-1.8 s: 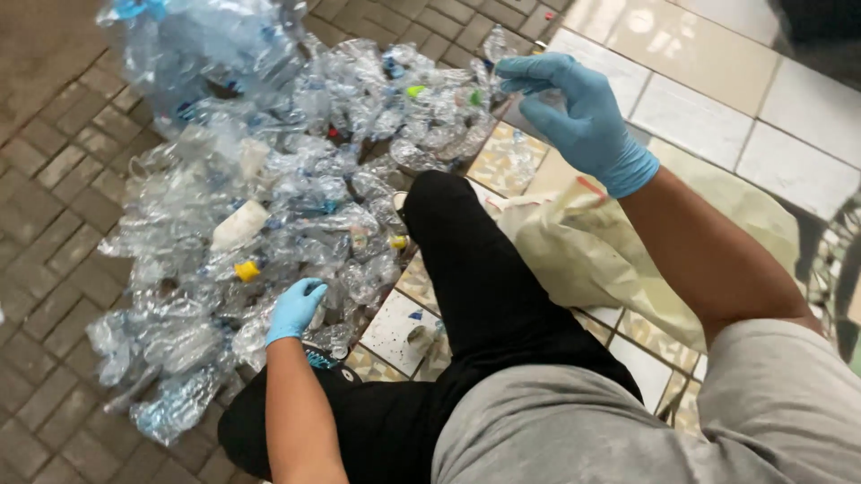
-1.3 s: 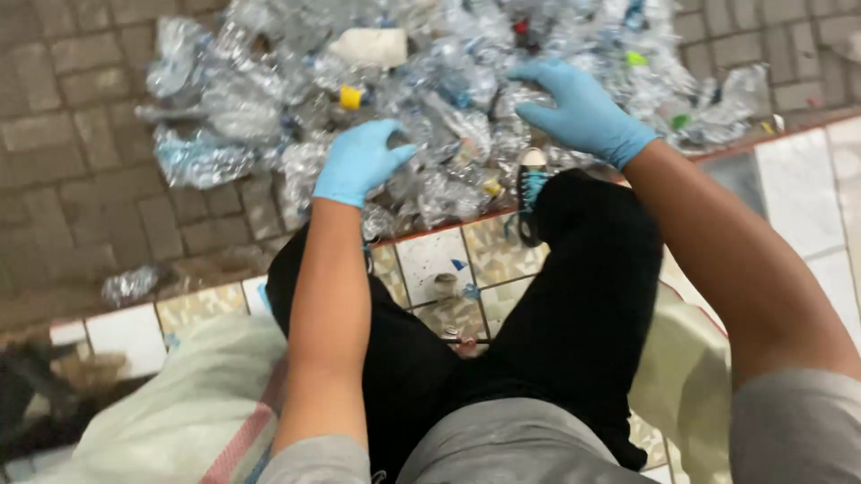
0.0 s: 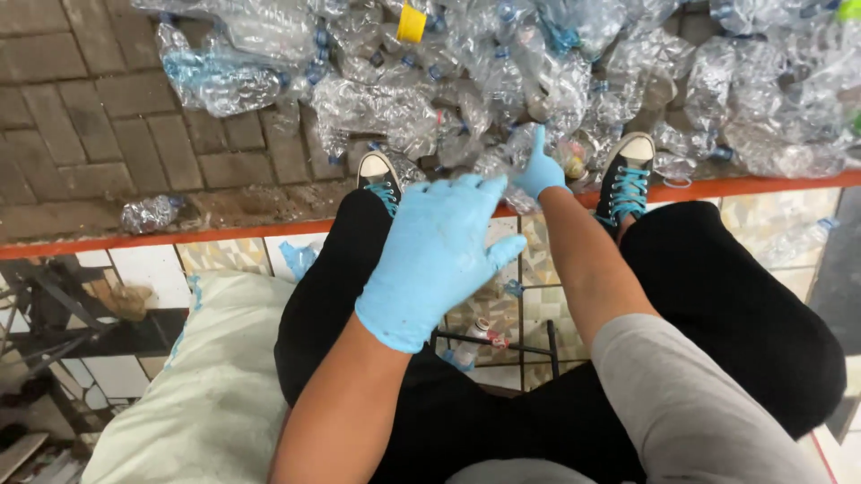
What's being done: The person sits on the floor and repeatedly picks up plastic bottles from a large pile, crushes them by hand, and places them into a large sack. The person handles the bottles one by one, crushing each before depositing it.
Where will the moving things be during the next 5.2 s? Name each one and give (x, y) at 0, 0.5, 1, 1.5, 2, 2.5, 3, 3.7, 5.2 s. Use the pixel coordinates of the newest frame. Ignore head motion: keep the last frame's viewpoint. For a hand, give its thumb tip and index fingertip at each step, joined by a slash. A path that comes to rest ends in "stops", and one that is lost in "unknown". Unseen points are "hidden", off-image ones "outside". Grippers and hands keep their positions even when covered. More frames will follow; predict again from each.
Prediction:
clear plastic bottle with blue neck: (518, 151) (548, 128) (603, 252) (634, 253) (653, 240) (675, 233) (676, 227) (652, 190) (579, 190)
left hand: (515, 241)/(500, 180) (540, 210)/(526, 151) (584, 306)/(593, 234) (603, 336)/(615, 280) (618, 306)/(647, 269) (651, 302)/(654, 297) (644, 266)/(647, 221) (651, 286)/(627, 199) (587, 206)/(578, 182)
right hand: (518, 176)/(544, 125) (554, 146)/(557, 121) (637, 250)/(598, 229) (638, 171)/(610, 174) (669, 143)/(651, 174) outside/(745, 85) (771, 221)/(671, 175) (723, 122)/(684, 131) (548, 262)/(608, 163)

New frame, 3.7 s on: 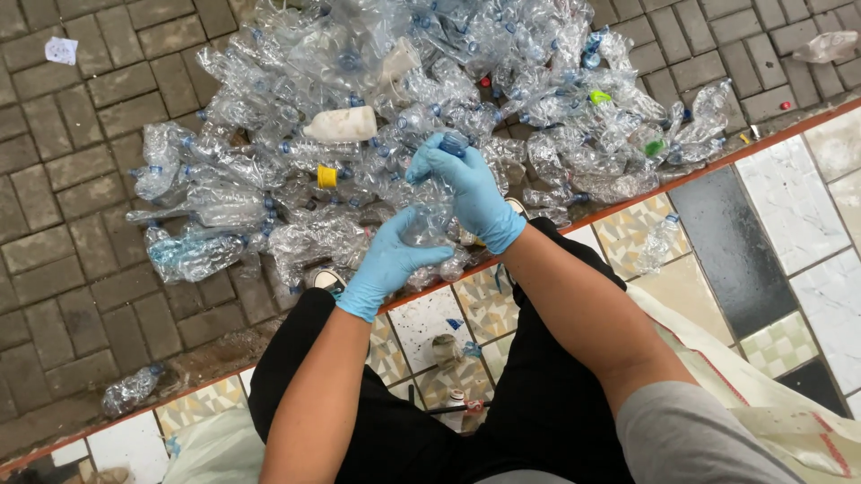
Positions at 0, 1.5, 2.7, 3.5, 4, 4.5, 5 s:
clear plastic bottle with blue neck: (433, 204) (397, 220) (390, 198) (419, 180) (836, 385) (837, 435) (757, 387)
left hand: (465, 262)/(438, 218) (413, 230)/(405, 218) (432, 246)/(372, 150) (434, 227)/(402, 168) (381, 214)/(374, 187) (364, 214)/(357, 193) (367, 227)/(357, 204)
right hand: (422, 155)/(415, 166) (389, 269)/(376, 192) (388, 227)/(386, 154) (426, 166)/(434, 135) (805, 394)/outside (769, 427)/outside (797, 430)/(829, 420)

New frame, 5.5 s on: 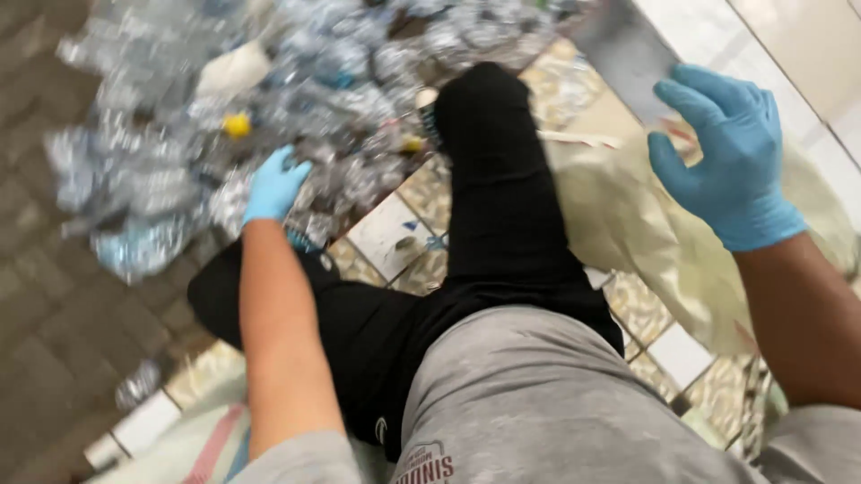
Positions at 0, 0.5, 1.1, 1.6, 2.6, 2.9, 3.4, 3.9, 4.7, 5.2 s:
clear plastic bottle with blue neck: hidden hidden hidden (301, 118) (295, 106) (307, 113) (287, 115) (306, 123) (284, 122) (293, 144)
left hand: (305, 165)/(289, 147) (292, 163)/(272, 155) (270, 162)/(250, 146) (281, 134)/(272, 153) (291, 152)/(339, 119) (347, 138)/(356, 142) (323, 130)/(328, 157) (332, 149)/(350, 162) (315, 140)/(310, 149) (327, 184)/(341, 202)
right hand: (662, 125)/(664, 84) (352, 160)/(343, 145) (378, 185)/(382, 181) (329, 123)/(333, 121) (264, 29)/(225, 45) (242, 85)/(243, 81) (230, 88)/(232, 86) (251, 46)/(219, 69) (225, 88)/(241, 91) (256, 63)/(225, 117)

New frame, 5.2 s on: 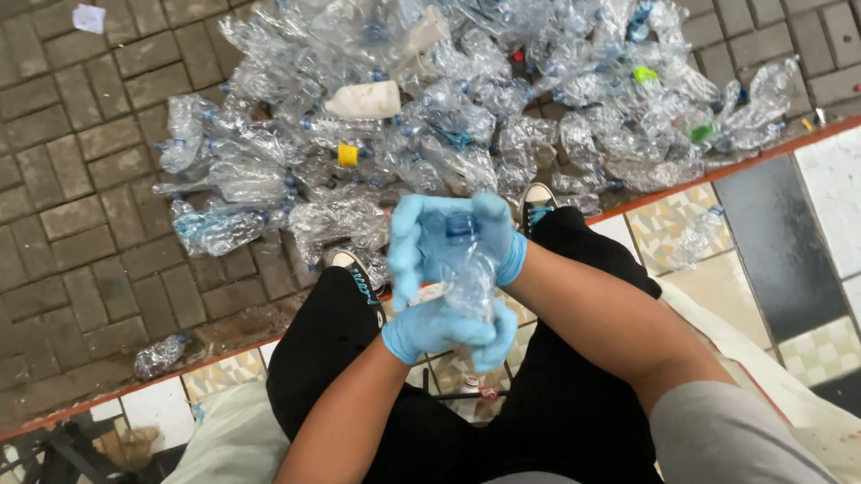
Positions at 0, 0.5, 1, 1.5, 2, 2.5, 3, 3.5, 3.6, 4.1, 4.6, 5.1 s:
clear plastic bottle with blue neck: (468, 276) (460, 247) (426, 204) (420, 205) (508, 260) outside (778, 436) stops
left hand: (486, 335)/(485, 350) (488, 293)/(486, 284) (453, 230)/(452, 239) (434, 231)/(434, 235) (423, 233)/(455, 225) (428, 205)/(438, 209) (422, 231)/(424, 230) (455, 238)/(449, 229) (448, 230)/(434, 223) (382, 237)/(362, 203) (395, 243)/(376, 209) (456, 264)/(428, 223)
right hand: (481, 190)/(418, 232) (424, 193)/(457, 219) (394, 168)/(407, 185) (406, 174)/(419, 182) (545, 311)/(537, 320) outside outside (652, 322)/(647, 288) (562, 268)/(552, 235) (445, 226)/(451, 207) (452, 235)/(454, 199) (435, 255)/(462, 190)

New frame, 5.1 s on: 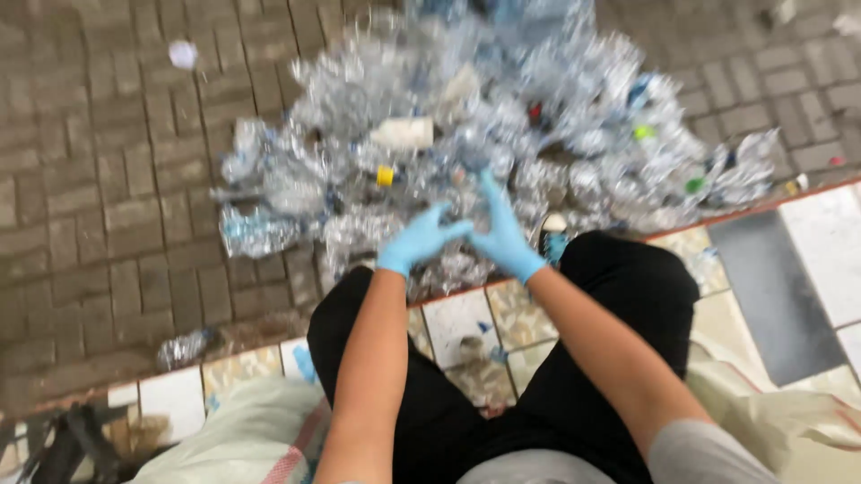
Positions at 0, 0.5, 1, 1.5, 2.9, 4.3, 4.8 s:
crumpled clear plastic bottle: (465, 199) (513, 319) (596, 393) (683, 395) (811, 415) hidden hidden
left hand: (472, 222)/(449, 203) (505, 332)/(528, 322) (561, 394)/(610, 396) (673, 416)/(672, 408) (792, 445)/(791, 432) (752, 394)/(842, 389) (557, 278)/(582, 238)
right hand: (454, 227)/(478, 168) (556, 292)/(493, 242) (623, 324)/(587, 342) (694, 341)/(668, 354) (795, 411)/(799, 389) outside (757, 452)/(766, 406)

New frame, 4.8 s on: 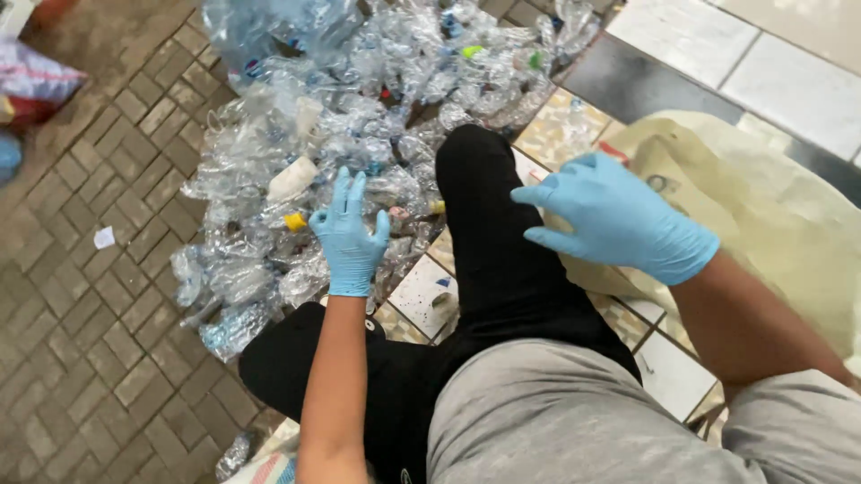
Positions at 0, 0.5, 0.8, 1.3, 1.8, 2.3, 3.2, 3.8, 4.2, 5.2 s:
dented clear plastic bottle: hidden hidden hidden hidden (390, 231) (378, 253) (327, 236) (338, 236) (315, 235) (323, 224)
left hand: (382, 212)/(363, 171) (292, 235)/(262, 217) (286, 243)/(259, 228) (278, 265)/(251, 242) (282, 266)/(259, 251) (303, 254)/(289, 251) (349, 258)/(354, 235) (380, 249)/(371, 242) (356, 263)/(349, 241) (359, 236)/(353, 242)
right hand: (532, 235)/(521, 198) (373, 260)/(361, 242) (391, 264)/(396, 255) (364, 272)/(356, 264) (403, 255)/(397, 252) (382, 240)/(380, 239) (306, 211)/(266, 197) (322, 231)/(327, 212) (305, 225)/(301, 211) (314, 243)/(310, 207)

